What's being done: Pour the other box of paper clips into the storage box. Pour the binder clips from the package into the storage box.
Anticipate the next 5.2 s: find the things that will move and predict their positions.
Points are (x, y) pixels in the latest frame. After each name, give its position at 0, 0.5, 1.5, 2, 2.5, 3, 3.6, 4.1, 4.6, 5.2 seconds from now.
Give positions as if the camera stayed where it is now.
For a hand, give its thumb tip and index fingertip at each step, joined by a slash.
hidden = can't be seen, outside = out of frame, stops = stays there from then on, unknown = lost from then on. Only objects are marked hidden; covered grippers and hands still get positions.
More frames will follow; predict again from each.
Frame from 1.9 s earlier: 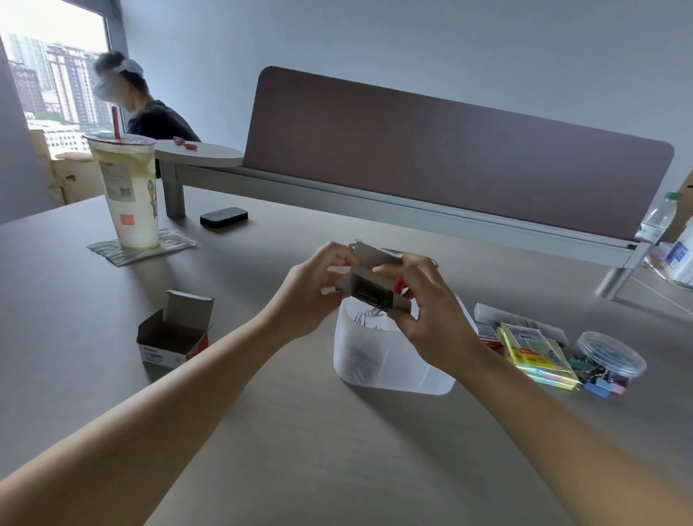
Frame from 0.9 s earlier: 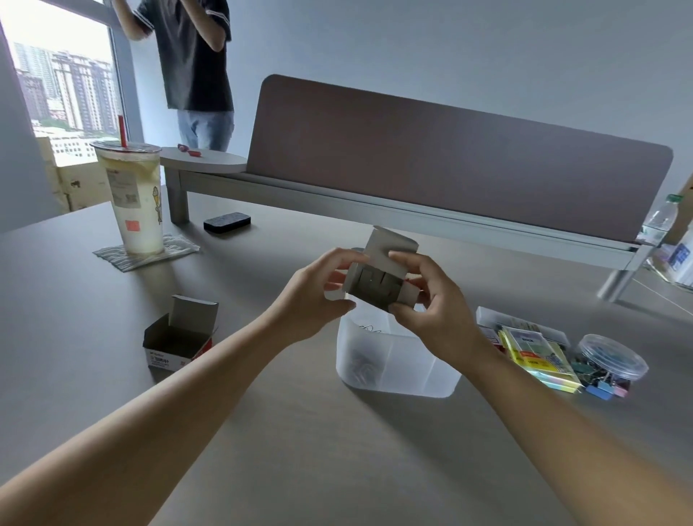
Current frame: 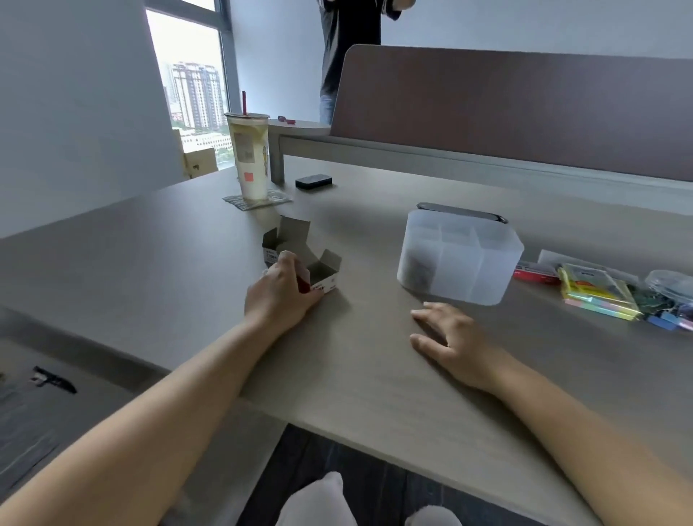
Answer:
open paper clip box: (314, 274) (311, 262) (298, 256) stops
red and white staple box sleeve: (535, 272) (535, 272) (535, 272) (533, 312) (496, 322) (450, 291) (448, 291) (454, 290) (464, 312) (479, 323)
cardboard inner tray of staple box: hidden hidden hidden hidden hidden hidden hidden (416, 284) (423, 299) (424, 292)
left hand: (322, 286)/(301, 270) (326, 276)/(298, 236) (477, 344)/(463, 296) (480, 346)/(460, 299) (468, 334)/(465, 289) (430, 297)/(435, 274) (429, 306)/(436, 277) (425, 305)/(429, 272) (424, 315)/(432, 287) (412, 303)/(418, 274)
right hand: (406, 331)/(405, 301) (406, 328)/(404, 299) (510, 286)/(522, 254) (522, 318)/(538, 278) (492, 334)/(507, 289) (452, 304)/(485, 291) (456, 304)/(480, 299) (462, 305)/(477, 286) (456, 323)/(458, 287) (461, 295)/(468, 268)

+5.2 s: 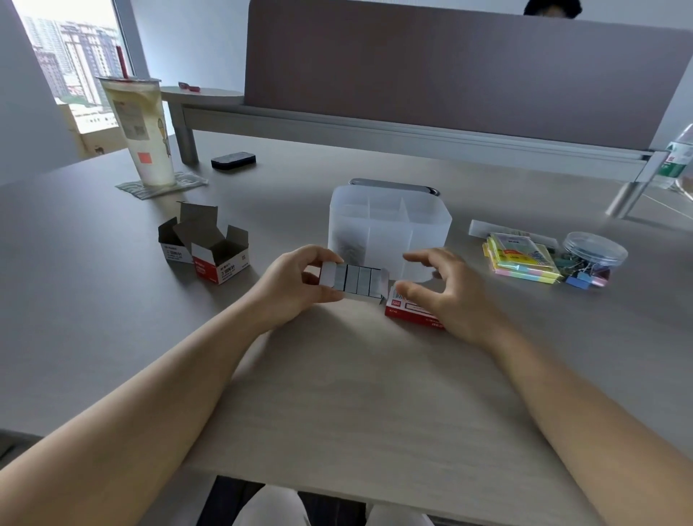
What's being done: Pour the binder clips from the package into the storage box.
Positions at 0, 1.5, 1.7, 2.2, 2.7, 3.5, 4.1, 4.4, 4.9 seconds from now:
cardboard inner tray of staple box: (354, 280) (375, 199) (376, 201) (377, 196) (379, 196) (381, 196) (383, 196) stops
strips of staples: (361, 281) (380, 201) (381, 203) (381, 198) (384, 199) (385, 200) (387, 205) (390, 210) (384, 255)
left hand: (342, 294)/(345, 261) (375, 205)/(376, 175) (375, 206)/(376, 176) (375, 201)/(379, 167) (378, 200)/(385, 163) (379, 206)/(385, 164) (376, 200)/(387, 166) (382, 204)/(389, 165) (381, 204)/(392, 162)
right hand: (392, 280)/(398, 249) (391, 219)/(389, 203) (394, 219)/(389, 201) (399, 213)/(389, 193) (391, 212)/(388, 193) (402, 206)/(386, 191) (407, 208)/(395, 194) (407, 210)/(394, 193) (413, 206)/(396, 187)

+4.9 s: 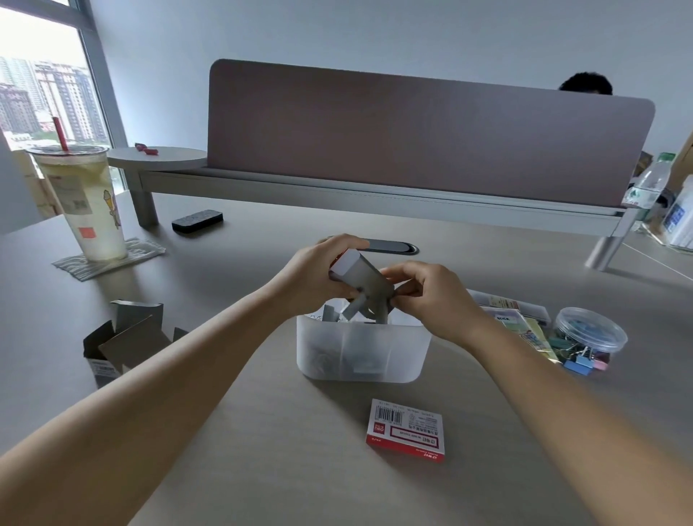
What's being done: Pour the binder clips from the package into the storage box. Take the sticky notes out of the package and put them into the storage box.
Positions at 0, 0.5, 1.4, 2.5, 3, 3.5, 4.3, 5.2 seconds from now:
red and white staple box sleeve: (406, 428) (406, 428) (395, 416) (215, 352) stops
cardboard inner tray of staple box: (362, 282) (362, 275) (246, 408) hidden (132, 381) stops
left hand: (356, 291)/(366, 241) (354, 291)/(363, 234) (254, 418)/(222, 382) (198, 372)/(173, 321) (319, 350)/(306, 266) (322, 352)/(309, 271) (323, 354)/(308, 273) (315, 357)/(306, 273)
right hand: (392, 294)/(372, 272) (394, 283)/(375, 264) (392, 442)/(393, 422) (255, 394)/(253, 359) (338, 300)/(331, 297) (323, 318)/(305, 314) (327, 318)/(318, 318) (362, 299)/(354, 282)

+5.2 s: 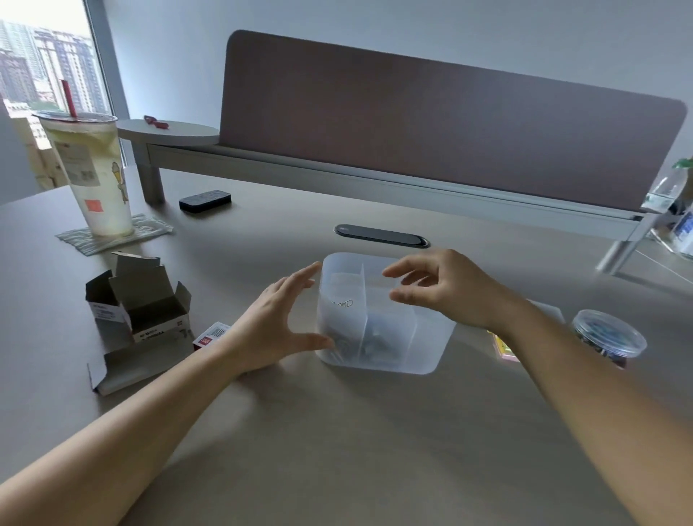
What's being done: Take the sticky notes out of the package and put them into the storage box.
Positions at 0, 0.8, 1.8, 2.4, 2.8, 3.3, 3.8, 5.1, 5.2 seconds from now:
small yellow-topped index tab wrapper: hidden (529, 333) (440, 381) (401, 383) (391, 375) (400, 382) (388, 374) (332, 377) (333, 382)
multicolored sticky index tabs: hidden hidden hidden hidden hidden hidden hidden (432, 387) (447, 402)
left hand: (334, 347)/(325, 260) (466, 518)/(428, 388) (425, 391)/(427, 381) (389, 372)/(397, 375) (377, 364)/(383, 373) (389, 372)/(385, 378) (371, 360)/(379, 363) (315, 355)/(322, 353) (317, 361)/(322, 359)
right hand: (384, 289)/(375, 272) (517, 382)/(519, 339) (464, 389)/(481, 372) (436, 368)/(432, 371) (446, 375)/(451, 385) (415, 378)/(447, 385) (438, 381)/(454, 381) (466, 374)/(473, 381) (467, 380)/(476, 386)

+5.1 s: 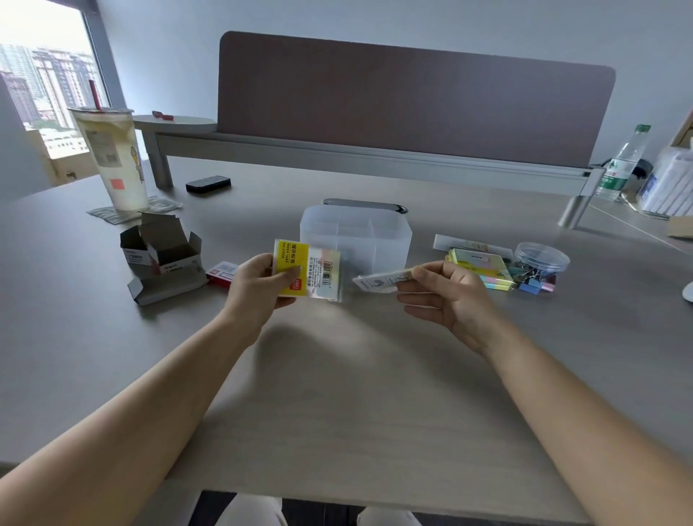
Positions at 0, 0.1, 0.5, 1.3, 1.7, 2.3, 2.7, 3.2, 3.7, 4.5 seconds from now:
red and white staple box sleeve: (223, 273) (223, 273) (223, 273) (223, 273) (223, 273) (223, 273) (223, 273) (212, 251) stops
small yellow-topped index tab wrapper: (307, 271) (308, 274) (282, 277) (291, 298) (293, 298) (293, 290) (278, 286) (248, 273) (221, 276) (221, 276)
multicolored sticky index tabs: (383, 281) (394, 291) (404, 280) (406, 215) (400, 218) (384, 232) stops
large yellow-topped sticky note package: (480, 266) (480, 266) (480, 266) (480, 266) (480, 266) (480, 266) (480, 266) (480, 266) (480, 266) (463, 290)
left hand: (297, 266)/(301, 261) (299, 270)/(301, 264) (273, 270)/(259, 245) (289, 278)/(269, 262) (293, 287)/(267, 254) (305, 301)/(293, 257) (292, 300)/(268, 249) (282, 303)/(259, 252) (402, 355)/(392, 285) (398, 331)/(384, 275)
right hand: (407, 268)/(411, 272) (407, 272)/(414, 277) (414, 274)/(421, 254) (414, 203)/(408, 185) (408, 200)/(398, 187) (376, 225)/(376, 209) (389, 297)/(404, 246) (391, 325)/(399, 291) (471, 294)/(485, 262) (480, 268)/(480, 250)

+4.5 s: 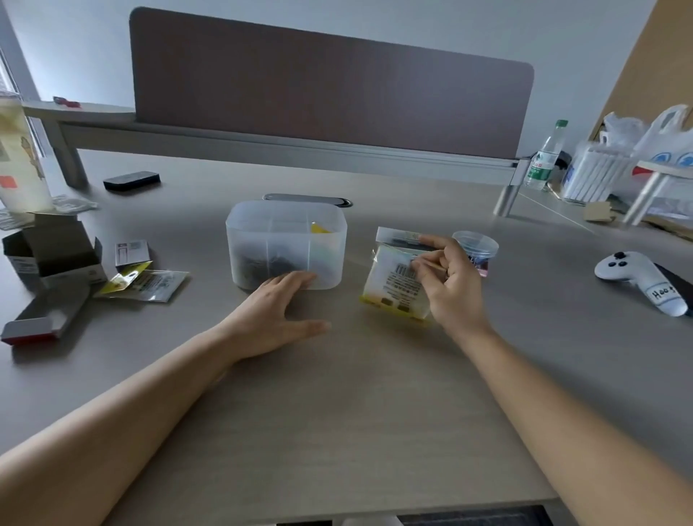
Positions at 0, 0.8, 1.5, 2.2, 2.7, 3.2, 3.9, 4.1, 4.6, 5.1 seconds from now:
large yellow-topped sticky note package: (398, 282) (285, 296) (280, 302) (280, 292) (269, 283) (257, 251) (232, 205) (232, 215) (224, 208) (219, 187)
left hand: (331, 329)/(321, 271) (282, 270)/(277, 259) (283, 271)/(283, 263) (280, 261)/(273, 254) (264, 255)/(268, 250) (248, 224)/(249, 216) (219, 178)/(219, 178) (220, 190)/(219, 190) (211, 179)/(209, 179) (195, 161)/(194, 162)
right hand: (413, 259)/(412, 240) (306, 274)/(306, 262) (313, 275)/(311, 275) (303, 280)/(320, 269) (317, 279)/(326, 255) (306, 241)/(299, 239) (264, 190)/(263, 201) (260, 195)/(258, 200) (252, 187)/(251, 187) (258, 168)/(262, 169)

